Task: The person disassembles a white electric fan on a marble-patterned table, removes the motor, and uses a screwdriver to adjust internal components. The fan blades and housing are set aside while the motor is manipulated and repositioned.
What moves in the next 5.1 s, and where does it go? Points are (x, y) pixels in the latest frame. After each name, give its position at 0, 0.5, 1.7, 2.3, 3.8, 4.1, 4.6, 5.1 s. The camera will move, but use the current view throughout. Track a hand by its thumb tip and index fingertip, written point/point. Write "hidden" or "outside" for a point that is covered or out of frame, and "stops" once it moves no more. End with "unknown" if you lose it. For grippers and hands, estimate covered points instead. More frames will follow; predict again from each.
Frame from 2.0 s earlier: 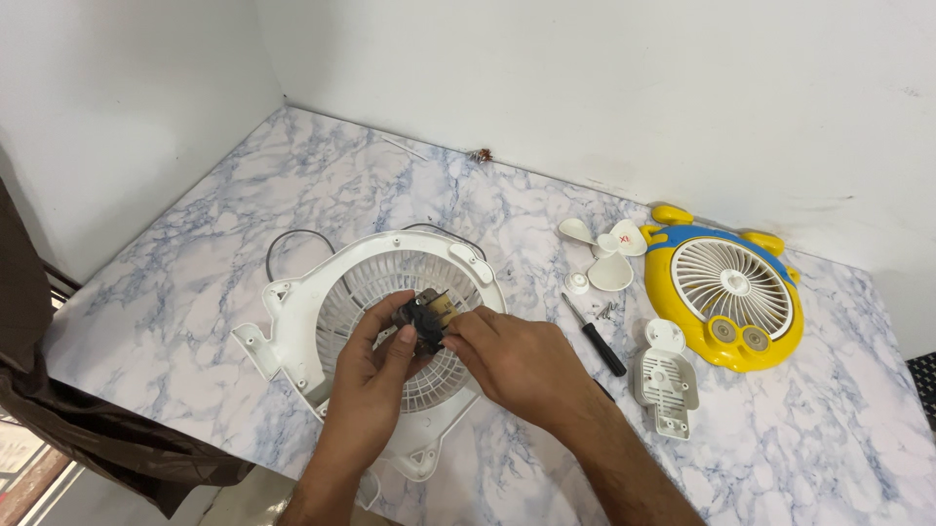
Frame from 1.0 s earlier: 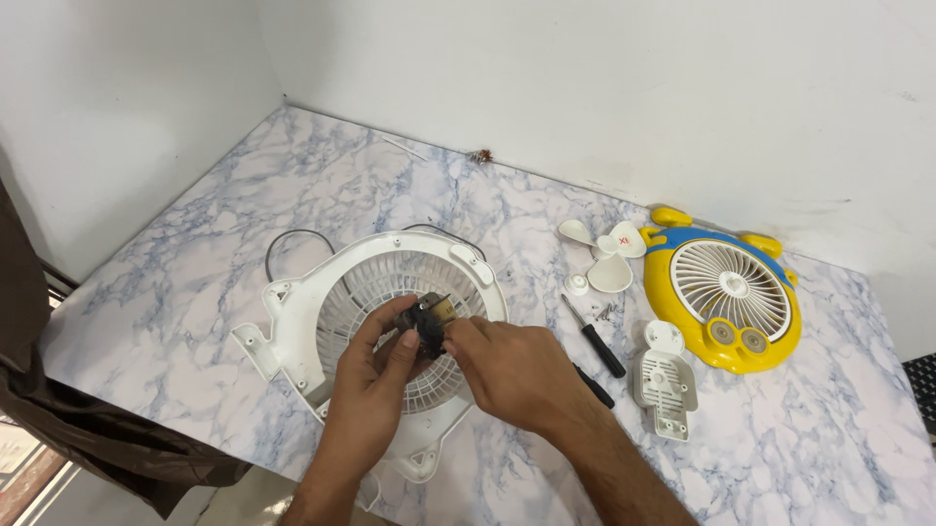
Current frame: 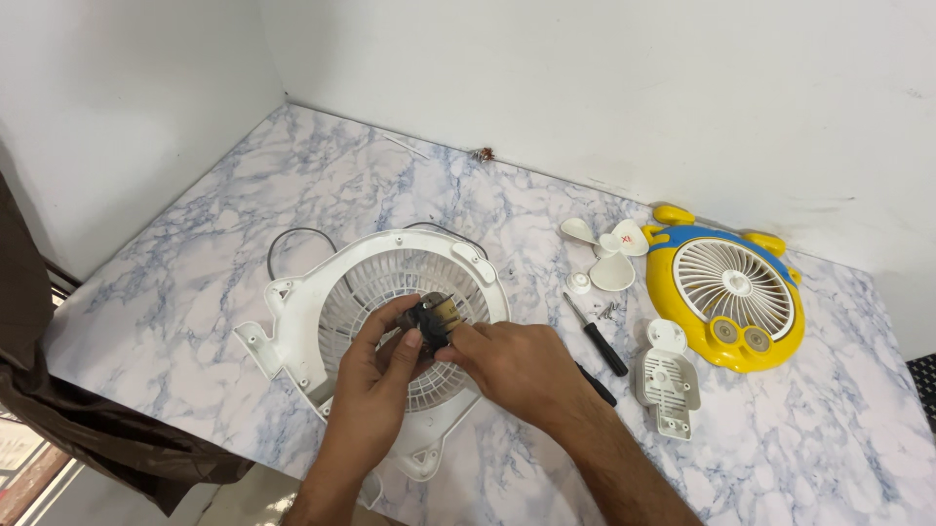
small black fan motor: (433, 323) (435, 324) (440, 342) (431, 322) (424, 351) (417, 356) (410, 358) (396, 356)
white fan housing with grille: (386, 338) (386, 338) (386, 338) (386, 338) (402, 333) (385, 317) stops
small black-handled screwdriver: (595, 384) (595, 384) (595, 384) (595, 384) (568, 338) (485, 382) (458, 392) (458, 399)
left hand: (415, 334)/(419, 301) (419, 333)/(423, 302) (418, 341)/(424, 305) (428, 342)/(408, 295) (418, 346)/(414, 314) (424, 366)/(401, 327) (424, 366)/(386, 331) (407, 356)/(378, 330)
right hand: (440, 359)/(468, 348) (444, 362)/(469, 350) (448, 385)/(439, 306) (426, 366)/(447, 284) (559, 339)/(557, 320) (491, 361)/(474, 334) (464, 365)/(451, 342) (467, 377)/(452, 352)

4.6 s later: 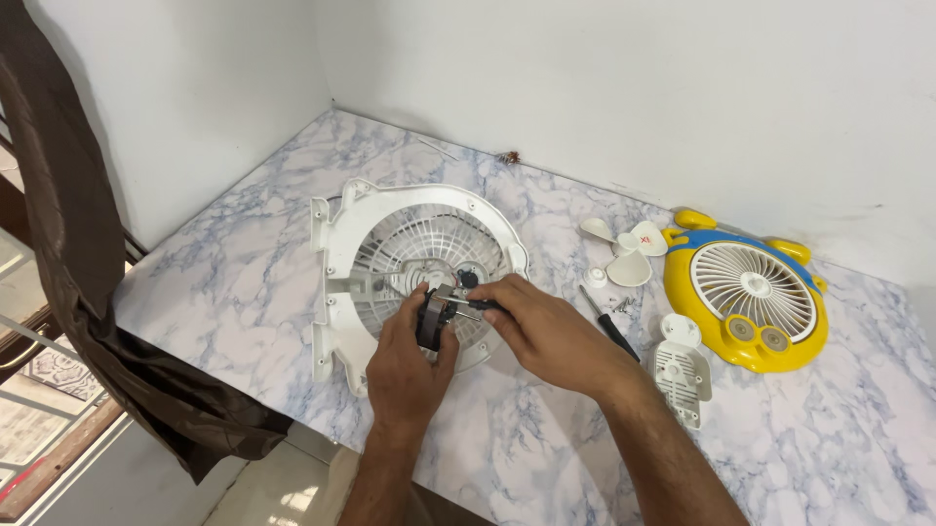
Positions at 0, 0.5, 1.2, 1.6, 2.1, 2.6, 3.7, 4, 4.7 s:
small black fan motor: (436, 316) (423, 316) (428, 312) (428, 314) (426, 316) (423, 314) stops
small black-handled screwdriver: (478, 304) (483, 320) (479, 317) (479, 317) (466, 309) (457, 306) (453, 308) stops
left hand: (448, 325)/(416, 288) (433, 316)/(408, 292) (439, 316)/(417, 289) (439, 318)/(414, 289) (442, 319)/(415, 290) (437, 317)/(412, 289) stops
right hand: (485, 316)/(474, 298) (487, 331)/(474, 312) (483, 330)/(466, 309) (485, 332)/(467, 311) (484, 329)/(465, 311) (471, 320)/(466, 305) (468, 324)/(469, 305) (460, 324)/(468, 310) (477, 326)/(466, 303)

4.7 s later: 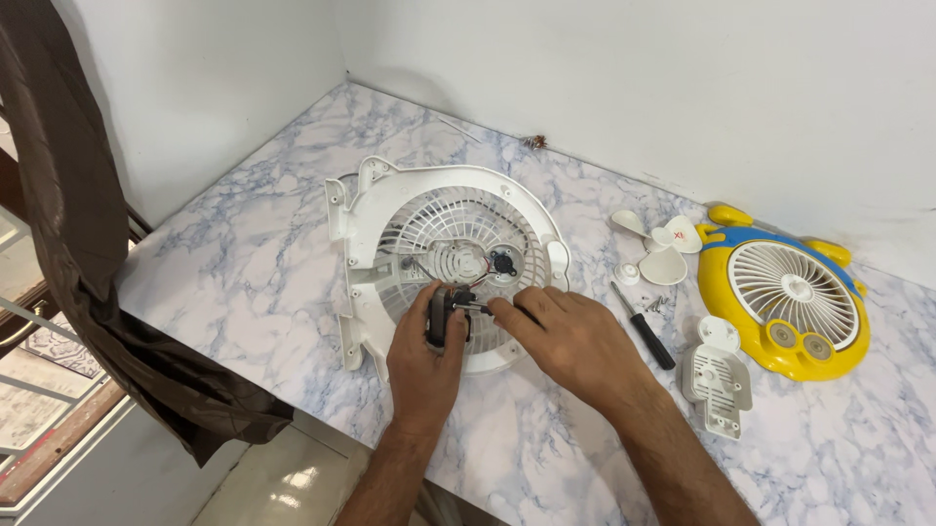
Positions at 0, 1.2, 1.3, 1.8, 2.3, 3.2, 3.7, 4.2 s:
small black-handled screwdriver: (487, 308) (504, 318) (487, 312) (512, 324) (485, 317) (484, 315) (486, 313) (516, 331)
left hand: (460, 313)/(434, 284) (467, 318)/(441, 284) (466, 318)/(441, 284) (469, 319)/(443, 282) (470, 321)/(448, 283) (470, 318)/(448, 282) (470, 319)/(448, 281) (477, 314)/(453, 274)
right hand: (513, 331)/(502, 306) (503, 333)/(503, 310) (515, 335)/(502, 308) (500, 330)/(499, 325) (501, 331)/(497, 313) (494, 331)/(491, 318) (518, 336)/(504, 314) (502, 333)/(496, 330)

